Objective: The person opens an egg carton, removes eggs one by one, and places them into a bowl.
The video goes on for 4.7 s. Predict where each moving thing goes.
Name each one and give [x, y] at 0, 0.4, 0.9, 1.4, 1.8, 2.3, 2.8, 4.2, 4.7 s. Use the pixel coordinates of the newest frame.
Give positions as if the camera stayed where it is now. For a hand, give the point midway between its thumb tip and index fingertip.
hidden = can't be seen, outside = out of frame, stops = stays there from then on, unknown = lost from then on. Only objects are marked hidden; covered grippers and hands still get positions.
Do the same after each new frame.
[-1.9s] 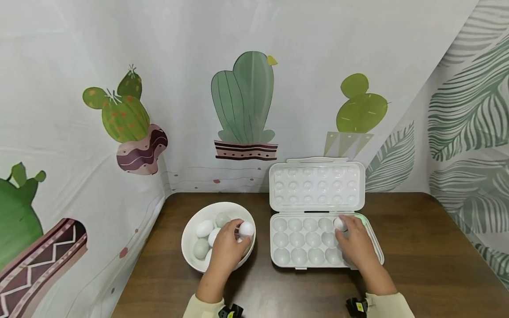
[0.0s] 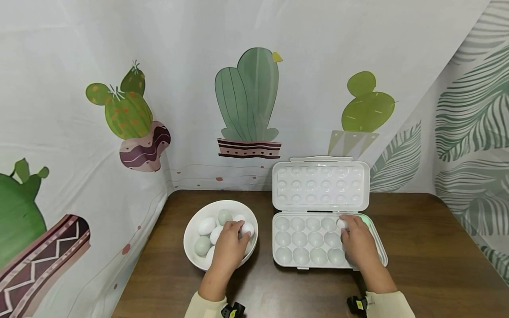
white egg: [343, 223] [342, 224] [343, 224] [342, 224] [343, 224] [342, 222] [341, 219] [323, 222] [313, 227]
left hand: [241, 227] [241, 229] [240, 230] [240, 230] [240, 229] [241, 226] [242, 223] [263, 228] [272, 233]
right hand: [336, 221] [336, 222] [337, 221] [336, 220] [337, 220] [337, 218] [334, 217] [317, 219] [308, 224]

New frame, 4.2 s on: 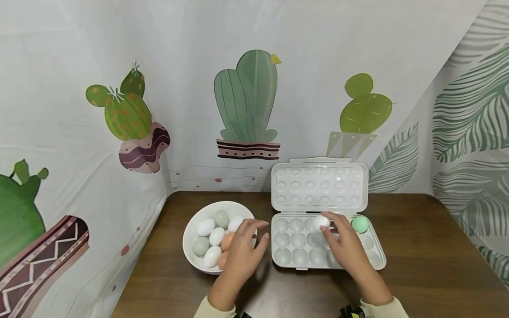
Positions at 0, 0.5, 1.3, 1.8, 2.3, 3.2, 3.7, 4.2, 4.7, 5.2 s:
white egg: [322, 223] [311, 227] [301, 235] [293, 242] [289, 245] [287, 245] [281, 240] [272, 234] [259, 227] [247, 224]
left hand: [262, 229] [271, 234] [282, 241] [285, 244] [287, 245] [286, 245] [279, 240] [271, 232] [257, 225] [245, 222]
right hand: [316, 220] [307, 225] [296, 233] [287, 239] [284, 242] [283, 242] [292, 236] [303, 228] [314, 222] [327, 218]

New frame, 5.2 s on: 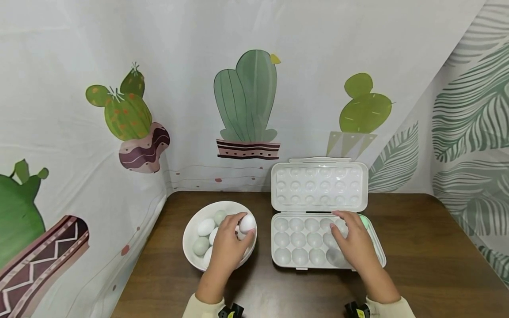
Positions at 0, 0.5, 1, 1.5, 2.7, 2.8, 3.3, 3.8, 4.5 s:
white egg: [247, 223] [241, 222] [233, 222] [228, 224] stops
left hand: [245, 222] [238, 221] [229, 220] [224, 222] stops
right hand: [327, 218] [337, 217] [345, 217] [347, 219] stops

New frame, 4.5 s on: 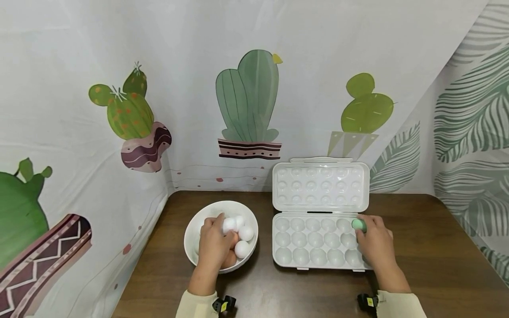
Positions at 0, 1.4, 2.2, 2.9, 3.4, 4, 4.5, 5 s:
bright green egg: [359, 224] [346, 215] [328, 219] [309, 229] [301, 234] [292, 242] [289, 244] [288, 245]
left hand: [222, 221] [241, 218] [264, 226] [277, 234] [282, 239] [286, 242] stops
right hand: [352, 221] [340, 214] [322, 219] [304, 228] [296, 233] [287, 241] stops

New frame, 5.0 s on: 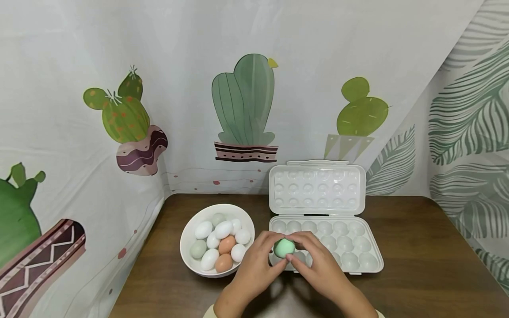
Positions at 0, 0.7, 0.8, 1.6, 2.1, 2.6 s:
bright green egg: [284, 248] [263, 234] [260, 233] [239, 229] [236, 233] [234, 236]
left hand: [282, 247] [261, 234] [258, 233] [236, 228] [232, 234] [228, 235]
right hand: [281, 246] [291, 239] [292, 238] [300, 232] stops

